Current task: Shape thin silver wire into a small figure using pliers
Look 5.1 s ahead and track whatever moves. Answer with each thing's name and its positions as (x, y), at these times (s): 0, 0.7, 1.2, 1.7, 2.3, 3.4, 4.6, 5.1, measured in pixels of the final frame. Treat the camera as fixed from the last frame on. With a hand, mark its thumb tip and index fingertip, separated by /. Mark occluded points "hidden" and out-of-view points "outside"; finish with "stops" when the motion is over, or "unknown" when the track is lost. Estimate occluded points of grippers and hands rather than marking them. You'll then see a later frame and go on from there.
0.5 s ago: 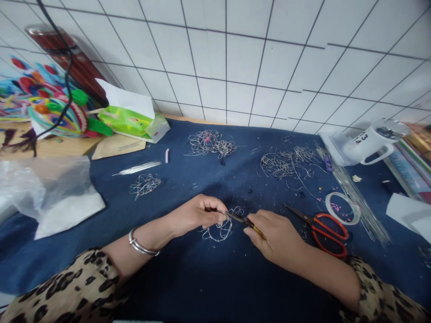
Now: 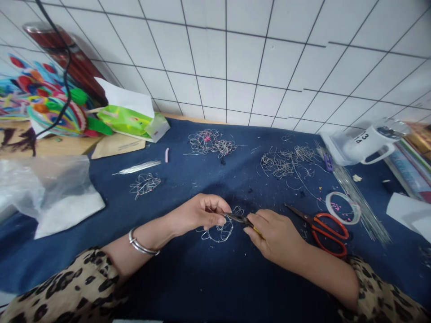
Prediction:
right hand: (249, 229)/(248, 222) (253, 224)/(249, 215) (253, 227)/(249, 217) (252, 223)/(250, 216) (251, 225)/(250, 217) (251, 226)/(250, 223) (251, 225)/(250, 220) (249, 227)/(252, 231)

